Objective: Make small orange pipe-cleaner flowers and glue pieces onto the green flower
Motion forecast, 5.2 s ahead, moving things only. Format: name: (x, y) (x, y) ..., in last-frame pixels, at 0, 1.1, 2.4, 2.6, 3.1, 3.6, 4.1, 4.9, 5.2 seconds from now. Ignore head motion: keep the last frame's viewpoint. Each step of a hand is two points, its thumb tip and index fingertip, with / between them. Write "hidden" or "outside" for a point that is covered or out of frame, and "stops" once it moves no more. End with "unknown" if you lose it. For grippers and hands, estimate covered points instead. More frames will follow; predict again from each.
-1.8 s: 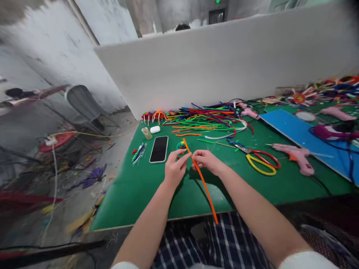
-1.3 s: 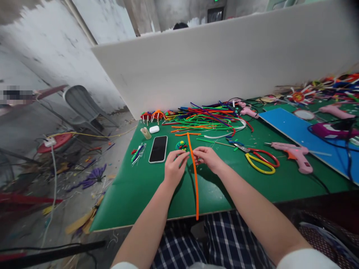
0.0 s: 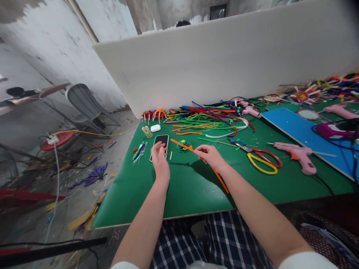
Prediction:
orange pipe cleaner: (206, 161) (191, 157) (188, 156) (186, 154) (185, 153) (194, 166) (189, 167) (185, 166) (185, 166)
left hand: (162, 147)/(162, 142) (188, 159)/(189, 160) (187, 157)/(187, 159) (185, 156)/(185, 158) (185, 154)/(185, 155) (188, 157)/(188, 158) stops
right hand: (195, 151)/(195, 153) (192, 156)/(191, 157) (188, 156)/(187, 157) (189, 155)/(186, 152) (188, 157)/(186, 157) stops

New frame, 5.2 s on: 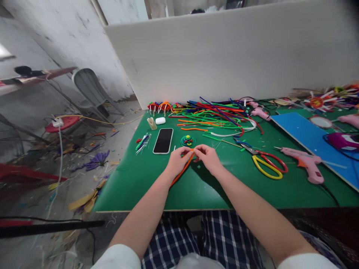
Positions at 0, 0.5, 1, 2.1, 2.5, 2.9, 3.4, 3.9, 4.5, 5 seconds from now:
orange pipe cleaner: (188, 161) (189, 160) (187, 161) (193, 150) (197, 150) (195, 149) (204, 143) (203, 112) (199, 108) (199, 114)
left hand: (193, 151)/(194, 153) (192, 150)/(192, 152) (192, 152)/(192, 153) (192, 153)/(197, 150) (195, 153)/(197, 150) (196, 151)/(196, 152) (204, 145)/(203, 146) (204, 118)/(204, 119) (200, 115)/(199, 116) (202, 118)/(201, 121)
right hand: (194, 150)/(193, 151) (195, 150)/(195, 150) (195, 150)/(194, 151) (198, 147)/(199, 149) (198, 147)/(198, 149) (197, 147)/(197, 149) (208, 142)/(203, 141) (208, 111)/(208, 115) (208, 108)/(202, 110) (204, 113)/(202, 116)

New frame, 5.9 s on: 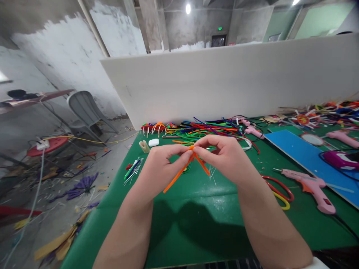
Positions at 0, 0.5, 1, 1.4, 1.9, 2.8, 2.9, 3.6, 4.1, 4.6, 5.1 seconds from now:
orange pipe cleaner: (192, 152) (192, 152) (190, 146) (191, 149) (190, 148) (186, 148) (190, 152) (188, 154) (184, 150) stops
left hand: (191, 153)/(193, 158) (189, 150)/(192, 156) (191, 153)/(194, 152) (187, 156)/(191, 154) (188, 152)/(187, 154) (189, 151)/(188, 155) (191, 154)/(191, 157) (190, 157)/(191, 161) (187, 154)/(186, 158) (185, 151)/(185, 154) (185, 150)/(185, 154)
right hand: (196, 149)/(193, 152) (196, 146)/(194, 151) (193, 147)/(191, 147) (193, 146)/(194, 152) (192, 148)/(193, 153) (194, 152)/(193, 155) (197, 153)/(195, 155) (197, 151)/(194, 153) (195, 149)/(190, 148) (190, 147)/(187, 147) (189, 148)/(186, 147)

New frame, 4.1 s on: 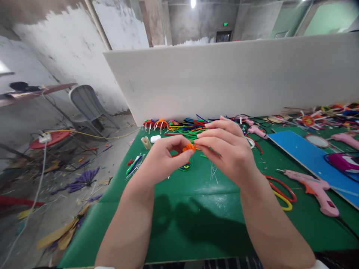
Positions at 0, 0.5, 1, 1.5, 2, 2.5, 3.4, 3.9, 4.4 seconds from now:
orange pipe cleaner: (190, 147) (189, 144) (192, 146) (192, 145) (190, 139) (195, 139) (190, 136) (191, 140) (191, 138)
left hand: (193, 151)/(192, 155) (191, 148)/(191, 151) (191, 147)/(191, 151) (192, 148)/(193, 152) (191, 144)/(192, 141) (196, 141)/(194, 139) (193, 139)/(192, 137) stops
right hand: (201, 146)/(197, 145) (196, 144)/(193, 143) (196, 145)/(193, 143) (195, 146)/(196, 144) (198, 140)/(192, 135) (201, 138)/(196, 133) (196, 143)/(191, 136) (195, 142)/(191, 138) (197, 139)/(196, 138)

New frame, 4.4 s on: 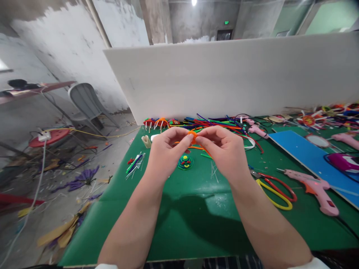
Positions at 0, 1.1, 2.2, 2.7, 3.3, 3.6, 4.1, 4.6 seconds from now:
orange pipe cleaner: (193, 137) (196, 142) (193, 140) (193, 137) (196, 138) (199, 142) (199, 145) (200, 148)
left hand: (194, 136)/(193, 137) (194, 139)/(193, 138) (196, 139)/(196, 136) (196, 136)/(196, 138) (189, 131)/(188, 133) (192, 135)/(192, 138) (196, 142)/(196, 144) (200, 149)/(199, 149)
right hand: (198, 138)/(197, 136) (200, 142)/(193, 137) (197, 143)/(195, 139) (198, 141)/(196, 138) (202, 144)/(200, 141) (209, 137)/(199, 149) (203, 147)/(203, 148) (203, 149)/(202, 154)

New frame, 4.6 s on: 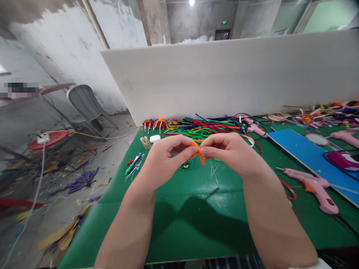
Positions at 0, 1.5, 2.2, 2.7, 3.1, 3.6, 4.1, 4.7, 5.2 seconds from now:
orange pipe cleaner: (197, 149) (196, 140) (196, 142) (196, 142) (193, 140) (195, 143) (192, 142) (191, 140) (191, 139)
left hand: (197, 149)/(197, 150) (187, 142)/(193, 131) (192, 146)/(195, 142) (194, 145)/(196, 147) (196, 145)/(197, 146) (195, 147)/(196, 150) (194, 146)/(196, 147) (194, 139)/(191, 142) (189, 135)/(187, 135)
right hand: (201, 150)/(199, 154) (199, 142)/(200, 147) (199, 143)/(197, 145) (200, 144)/(197, 145) (199, 142)/(195, 141) (197, 145)/(195, 144) (197, 140)/(194, 138) (194, 143)/(192, 141) (192, 144)/(188, 139)

